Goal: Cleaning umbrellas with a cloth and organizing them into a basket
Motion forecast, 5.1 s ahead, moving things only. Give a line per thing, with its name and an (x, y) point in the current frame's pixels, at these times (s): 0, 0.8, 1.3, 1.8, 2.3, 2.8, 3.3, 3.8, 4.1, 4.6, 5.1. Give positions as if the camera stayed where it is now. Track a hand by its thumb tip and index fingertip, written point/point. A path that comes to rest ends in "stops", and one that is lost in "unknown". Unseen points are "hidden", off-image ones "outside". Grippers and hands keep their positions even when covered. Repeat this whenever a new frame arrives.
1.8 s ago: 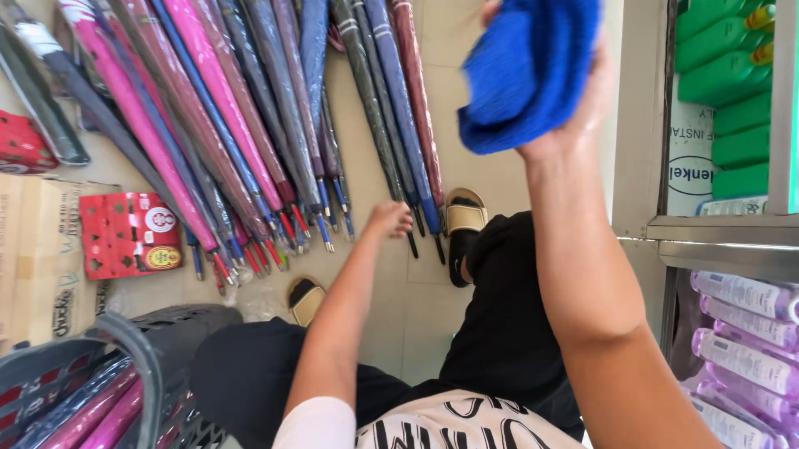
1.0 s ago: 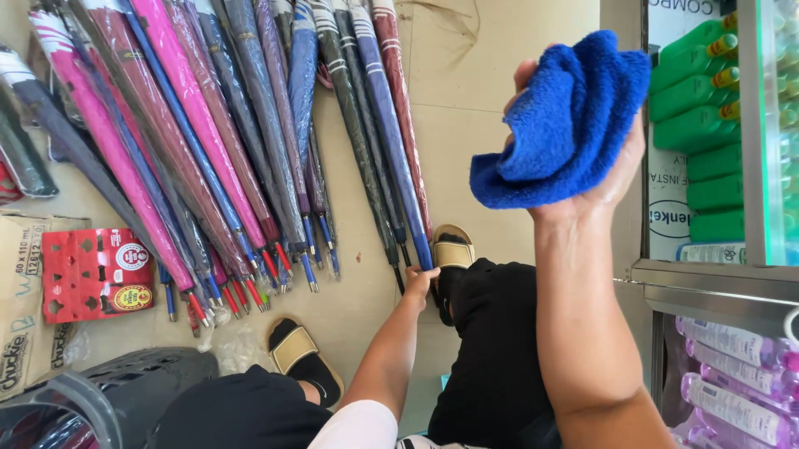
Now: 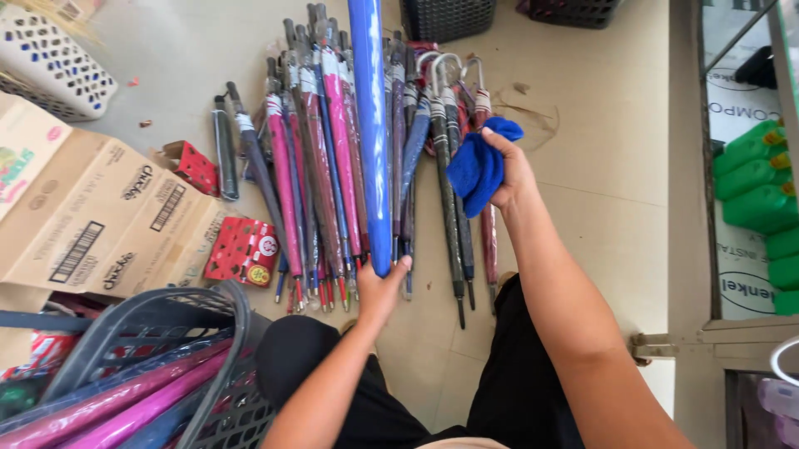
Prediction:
blue cloth: (479, 167) (405, 202) (420, 183) (467, 170) (513, 185) (492, 231) (500, 248) (511, 250) (517, 255) (463, 222) (449, 223)
blue umbrella with silver hook handle: (372, 112) (359, 142) (338, 131) (451, 103) (349, 113) (286, 243) (310, 257) (327, 253) (330, 260) (358, 241) (372, 226)
left hand: (409, 260)/(396, 274) (387, 261)/(367, 248) (392, 268)/(375, 260) (438, 289)/(412, 254) (228, 208)/(237, 167) (159, 220)/(163, 204) (170, 219)/(212, 199) (178, 218)/(228, 202) (190, 218)/(233, 207) (292, 189)/(290, 169) (284, 190)/(276, 155)
right hand: (486, 130)/(478, 134) (375, 222)/(377, 185) (418, 160)/(407, 139) (426, 190)/(437, 160) (490, 210)/(509, 195) (485, 251)/(485, 224) (496, 270)/(501, 242) (509, 273)/(516, 249) (522, 283)/(524, 249) (449, 252)/(459, 212) (443, 244)/(446, 209)

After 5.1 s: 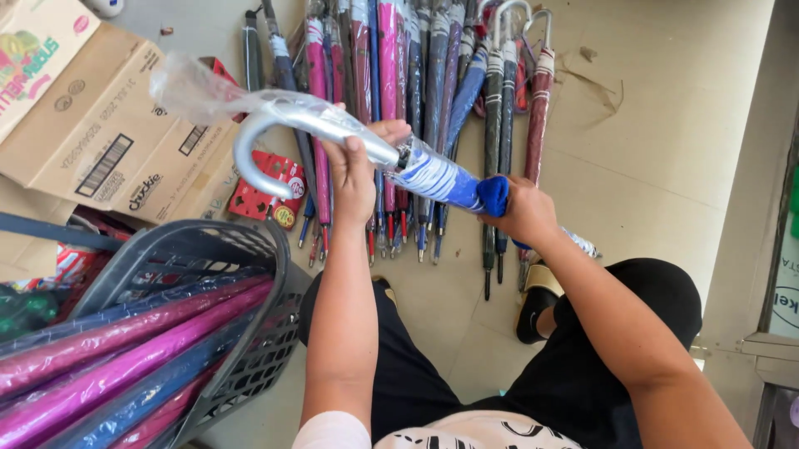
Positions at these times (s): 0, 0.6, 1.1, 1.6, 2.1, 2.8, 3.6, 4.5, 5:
blue cloth: (494, 196) (485, 196) (490, 187) (422, 188) (496, 198) (401, 190) (464, 196) (536, 178) (423, 204)
blue umbrella with silver hook handle: (459, 190) (455, 184) (450, 184) (450, 182) (418, 184) (437, 185) (436, 176) (425, 192) (410, 197)
left hand: (348, 138)/(340, 98) (338, 134)/(334, 101) (386, 128)/(380, 128) (370, 134)/(399, 162) (292, 134)/(325, 156) (325, 146)/(352, 165) (312, 153)/(351, 115) (311, 146)/(335, 180) (301, 157)/(325, 191)
right hand: (484, 218)/(492, 180) (472, 215)/(485, 185) (477, 214)/(487, 175) (411, 213)/(406, 152) (499, 214)/(493, 174) (393, 225)/(406, 151) (456, 211)/(463, 175) (513, 199)/(527, 162) (406, 222)/(423, 168)

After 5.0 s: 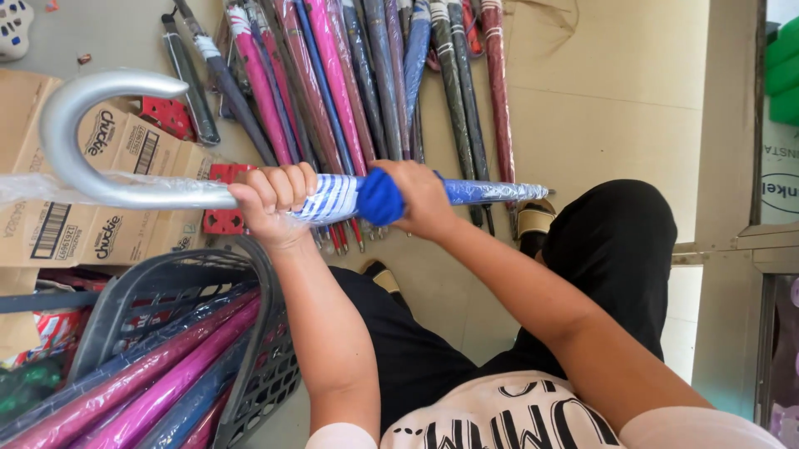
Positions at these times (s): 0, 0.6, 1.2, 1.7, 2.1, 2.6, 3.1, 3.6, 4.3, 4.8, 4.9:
blue cloth: (381, 197) (469, 188) (355, 157) (491, 115) (647, 45) (456, 147) (625, 27) (404, 150) (637, 31) (537, 61) (531, 50)
blue umbrella with silver hook handle: (362, 197) (373, 185) (220, 160) (210, 186) (195, 209) (199, 192) (184, 219) (241, 187) (181, 212) (348, 129) (375, 121)
left hand: (225, 189)/(266, 214) (209, 184)/(249, 176) (233, 134)/(270, 144) (189, 169)/(228, 172) (116, 222)/(159, 207) (125, 218)/(166, 185) (82, 255)/(122, 223) (190, 174)/(228, 180) (144, 196)/(187, 198) (395, 142)/(391, 166) (426, 151)/(418, 174)
right hand: (368, 220)/(371, 161) (451, 194)/(460, 168) (387, 155)/(355, 115) (498, 104)/(488, 85) (615, 69)/(641, 46) (479, 180)/(453, 131) (586, 54)/(612, 32) (411, 124)/(394, 115) (599, 46)/(624, 31) (512, 63)/(517, 51) (525, 44)/(521, 35)

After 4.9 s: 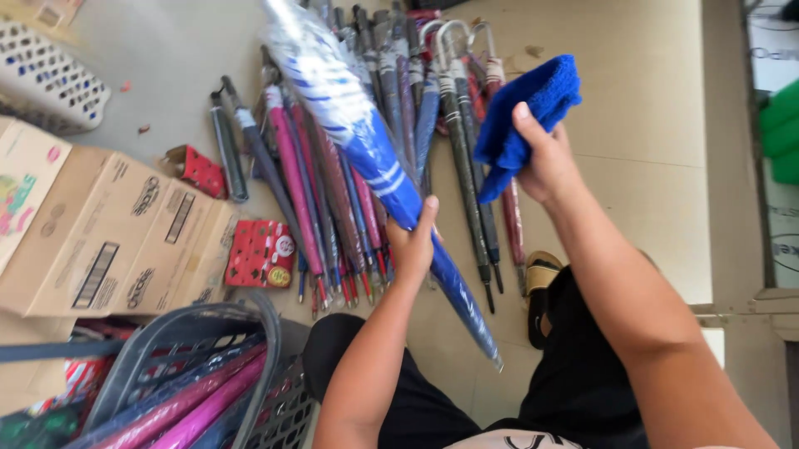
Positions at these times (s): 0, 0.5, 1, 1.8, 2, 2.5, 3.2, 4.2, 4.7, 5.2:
blue cloth: (524, 115) (622, 73) (652, 66) (624, 17) (614, 69) (670, 29) outside (519, 181) (514, 181) (494, 193)
blue umbrella with silver hook handle: (387, 175) (509, 211) (527, 217) (504, 230) (496, 233) (519, 247) (527, 255) (54, 409) outside outside
left hand: (433, 200)/(426, 221) (511, 251)/(501, 247) (521, 259)/(509, 251) (508, 279)/(498, 283) (507, 279)/(497, 282) (514, 295)/(508, 292) (520, 306)/(513, 303) (7, 383)/(12, 379) outside outside
right hand: (518, 111)/(516, 102) (574, 87)/(577, 58) (587, 81)/(601, 60) (714, 1)/outside (716, 54)/(666, 49) outside outside/(679, 8) (507, 174)/(511, 162) (496, 188)/(503, 185) (480, 206)/(503, 196)

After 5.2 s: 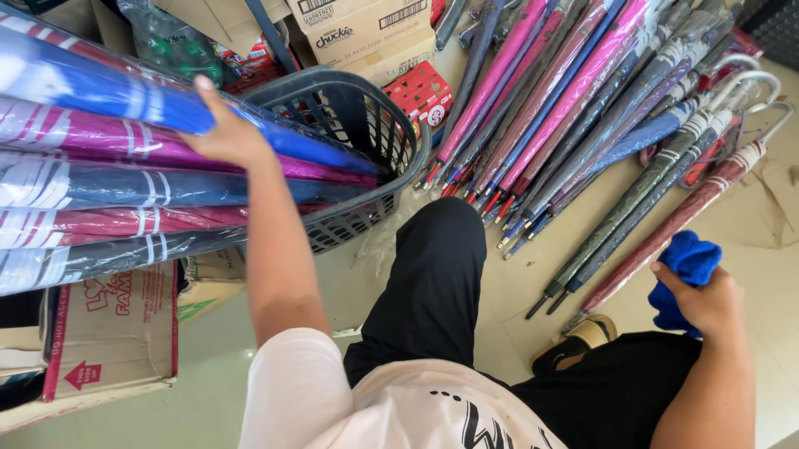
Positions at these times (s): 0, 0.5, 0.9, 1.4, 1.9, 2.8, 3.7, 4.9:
blue cloth: (684, 272) (684, 268) (692, 265) (699, 267) (698, 270) outside outside (792, 237)
blue umbrella with silver hook handle: (169, 107) (185, 112) (183, 98) (173, 80) (160, 74) (307, 111) stops
dark green umbrella with silver hook handle: (637, 200) (637, 200) (637, 200) (637, 200) (637, 200) (637, 200) (612, 204) (681, 140)
left hand: (199, 86)/(184, 102) (240, 117)/(187, 124) (210, 102)/(186, 100) (197, 76)/(159, 87) (230, 79)/(194, 76) (556, 217)/(555, 193) (555, 305)/(535, 285) (568, 284)/(560, 276)
right hand: (660, 268)/(685, 281) (662, 270)/(684, 282) (664, 269)/(686, 281) (669, 266)/(697, 277) (670, 273)/(697, 286) outside outside (798, 223)/outside

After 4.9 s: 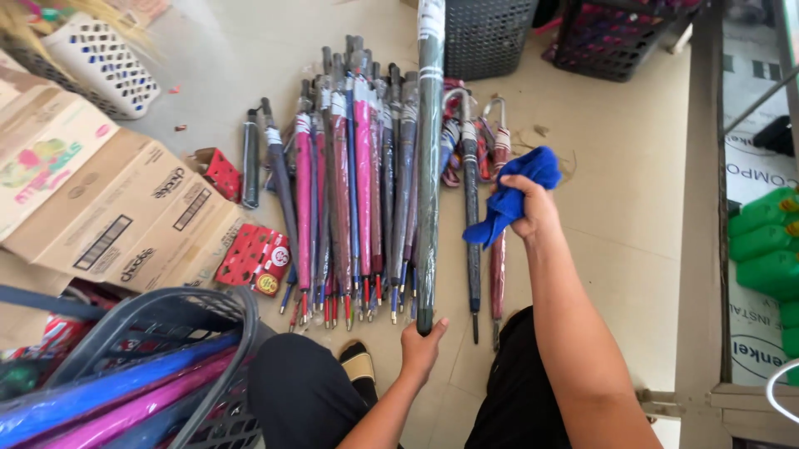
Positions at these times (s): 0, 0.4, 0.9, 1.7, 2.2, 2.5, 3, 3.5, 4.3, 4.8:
blue cloth: (514, 190) (447, 217) (427, 243) (452, 197) (458, 200) (511, 191) (455, 213) (450, 231) (457, 233) (414, 212)
dark green umbrella with silver hook handle: (428, 162) (417, 137) (397, 136) (427, 178) (428, 159) (436, 129) (422, 131) (337, 139) (341, 241) (367, 268)
left hand: (443, 322)/(438, 318) (443, 341)/(434, 357) (434, 338)/(426, 351) (414, 354)/(417, 376) (415, 344)/(419, 357) (428, 353)/(431, 369) (431, 360)/(438, 356) (377, 303)/(367, 291) (137, 266)/(187, 259) (202, 270)/(249, 275)
right hand: (506, 181)/(508, 170) (437, 220)/(434, 213) (414, 252)/(414, 239) (421, 214)/(435, 190) (435, 228)/(425, 199) (502, 192)/(482, 145) (429, 235)/(433, 220) (444, 246)/(437, 208) (477, 242)/(461, 216) (385, 227)/(406, 194)

